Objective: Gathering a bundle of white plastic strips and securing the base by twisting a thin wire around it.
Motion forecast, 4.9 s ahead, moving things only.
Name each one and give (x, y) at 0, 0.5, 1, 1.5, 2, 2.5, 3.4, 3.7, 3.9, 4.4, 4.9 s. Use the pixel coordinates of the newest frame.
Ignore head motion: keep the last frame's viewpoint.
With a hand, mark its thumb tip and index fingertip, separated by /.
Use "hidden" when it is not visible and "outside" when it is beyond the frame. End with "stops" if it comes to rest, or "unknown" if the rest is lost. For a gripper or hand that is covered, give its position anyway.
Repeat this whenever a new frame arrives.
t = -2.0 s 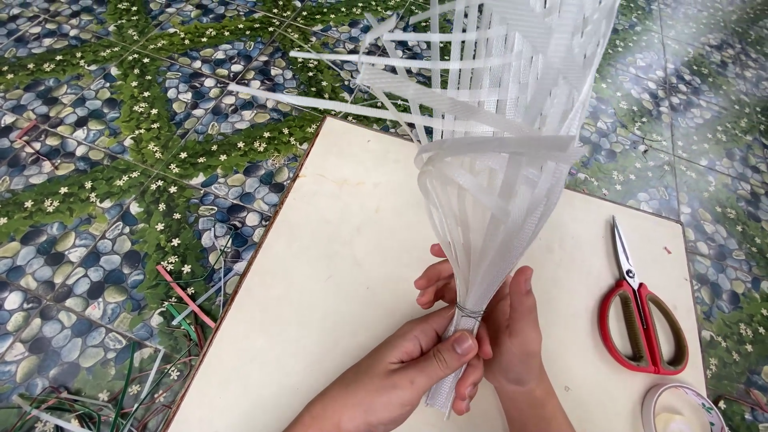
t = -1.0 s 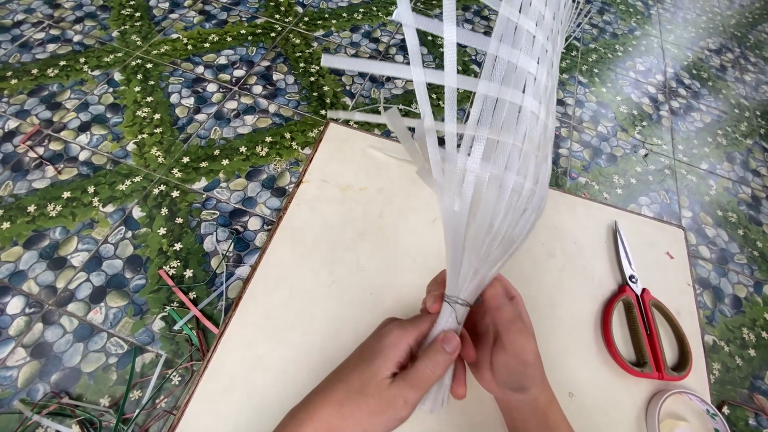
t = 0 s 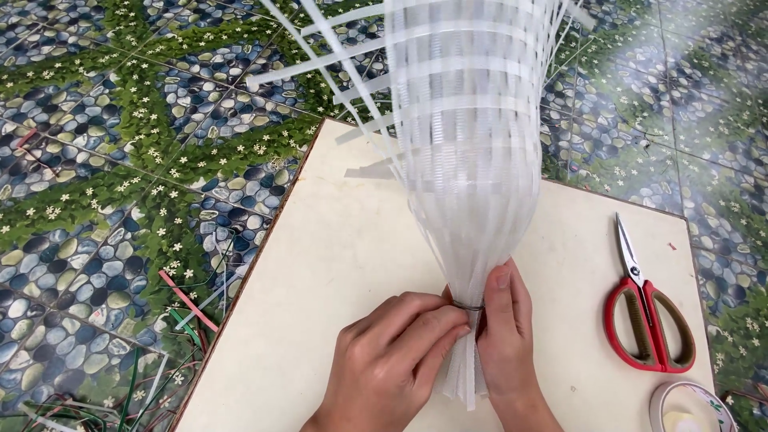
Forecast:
bundle of woven white plastic strips: (470, 156) (479, 156) (478, 154) (440, 141) (429, 140) (424, 144) (409, 149) (418, 149) (404, 148) (405, 144) (412, 138)
thin metal wire: (469, 307) (466, 298) (469, 305) (445, 284) (437, 281) (435, 281) (428, 292) (434, 289) (426, 291) (423, 284) (429, 284)
left hand: (458, 319)/(465, 317) (447, 311)/(453, 309) (447, 313)/(449, 314) (429, 301)/(430, 285) (418, 293)/(417, 287) (415, 289)/(418, 288) (402, 287)/(398, 292) (416, 303)/(418, 291) (413, 300)/(410, 299) (409, 286)/(405, 293) (410, 291)/(415, 285)
right hand: (498, 267)/(469, 286) (495, 268)/(459, 254) (535, 300)/(465, 247) (443, 325)/(439, 272) (430, 314)/(422, 249) (431, 312)/(413, 255) (434, 327)/(400, 286) (435, 317)/(416, 256) (425, 321)/(401, 282) (425, 317)/(400, 293) (429, 314)/(415, 267)

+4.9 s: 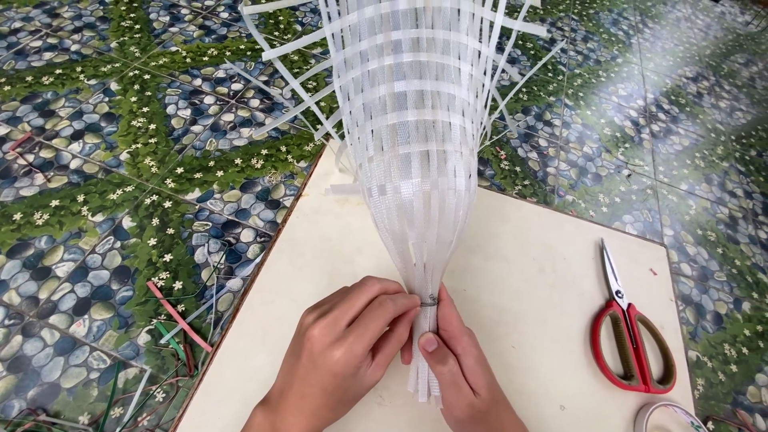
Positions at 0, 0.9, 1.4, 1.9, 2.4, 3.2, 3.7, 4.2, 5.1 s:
bundle of woven white plastic strips: (414, 162) (458, 145) (465, 128) (501, 172) (514, 177) (510, 180) (485, 170) (481, 163) (565, 193)
thin metal wire: (428, 301) (410, 299) (399, 305) (420, 319) (427, 321) (439, 328) (430, 328) (434, 318) (419, 295)
left hand: (410, 308)/(415, 302) (402, 303)/(398, 314) (410, 309)/(412, 289) (427, 329)/(421, 323) (435, 331)/(433, 339) (442, 339)/(450, 322) (422, 326)/(436, 300) (426, 316)/(441, 331) (417, 312)/(414, 276)
right hand: (426, 331)/(412, 284) (415, 322)/(416, 257) (401, 318)/(381, 282) (476, 288)/(443, 304) (476, 293)/(431, 278) (477, 285)/(433, 288) (457, 285)/(428, 290) (456, 287)/(431, 289) (618, 290)/(512, 210)

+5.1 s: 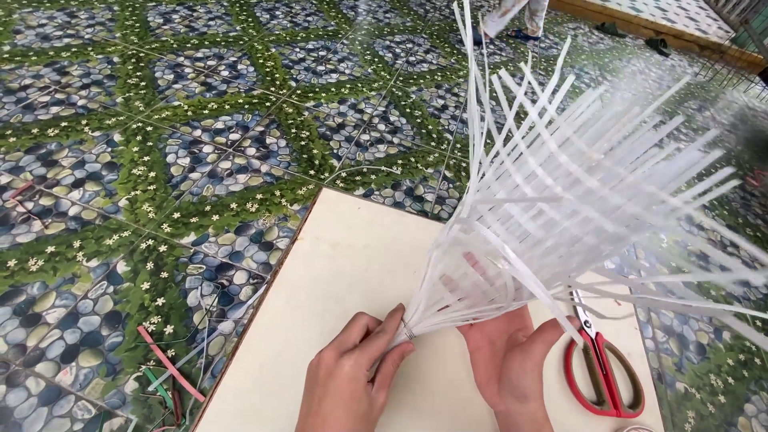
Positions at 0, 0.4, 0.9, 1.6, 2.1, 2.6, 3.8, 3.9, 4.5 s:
bundle of woven white plastic strips: (528, 234) (546, 235) (530, 243) (508, 243) (512, 245) (506, 241) (498, 230) (500, 233) hidden
thin metal wire: (407, 328) (415, 334) (428, 357) (414, 360) (423, 363) (415, 359) (415, 352) (415, 353) hidden
left hand: (405, 345)/(403, 311) (414, 349)/(411, 313) (432, 371)/(419, 381) (416, 373)/(408, 380) (426, 371)/(416, 376) (420, 371)/(402, 380) unknown
right hand: (575, 317)/(487, 248) (559, 306)/(521, 256) (523, 313)/(483, 266) (491, 306)/(464, 278) (496, 309)/(463, 282) (492, 308)/(461, 286) (484, 300)/(467, 278) (481, 300)/(465, 276) unknown

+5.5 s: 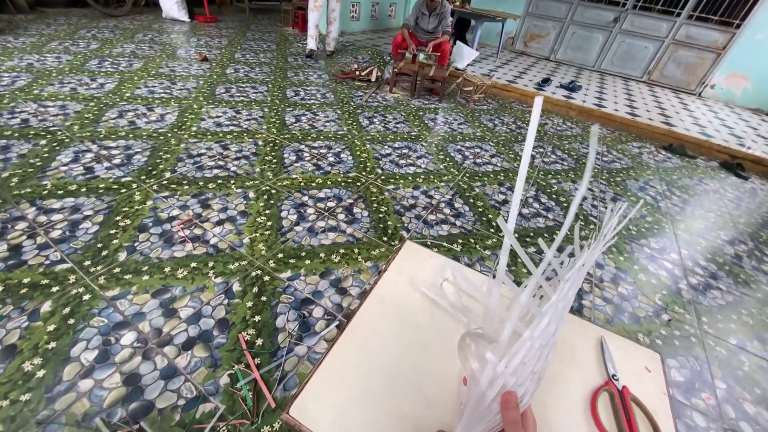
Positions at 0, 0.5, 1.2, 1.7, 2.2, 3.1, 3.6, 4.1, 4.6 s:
bundle of woven white plastic strips: hidden hidden (524, 344) (530, 343) (524, 339) (515, 336) (502, 337) (502, 338) (527, 337)

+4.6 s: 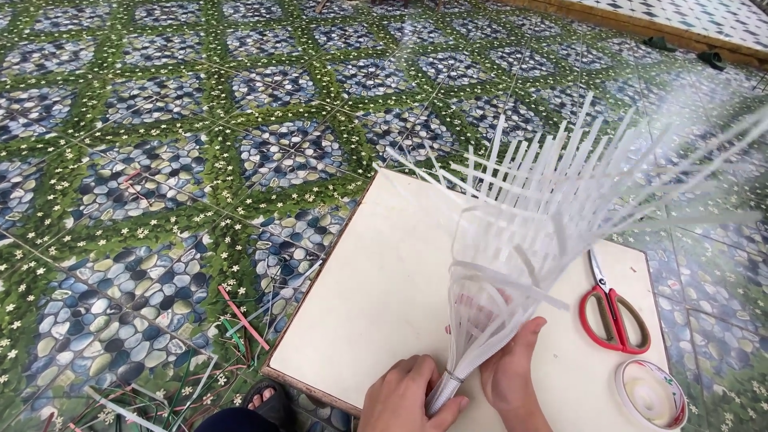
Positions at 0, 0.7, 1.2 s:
bundle of woven white plastic strips: (516, 252) (520, 261) (508, 265)
thin metal wire: (454, 376) (466, 392) (470, 416)
left hand: (462, 402)/(428, 391) (476, 396)/(468, 422) unknown
right hand: (545, 322)/(486, 286) (547, 316)/(477, 296) (551, 319)/(474, 302)

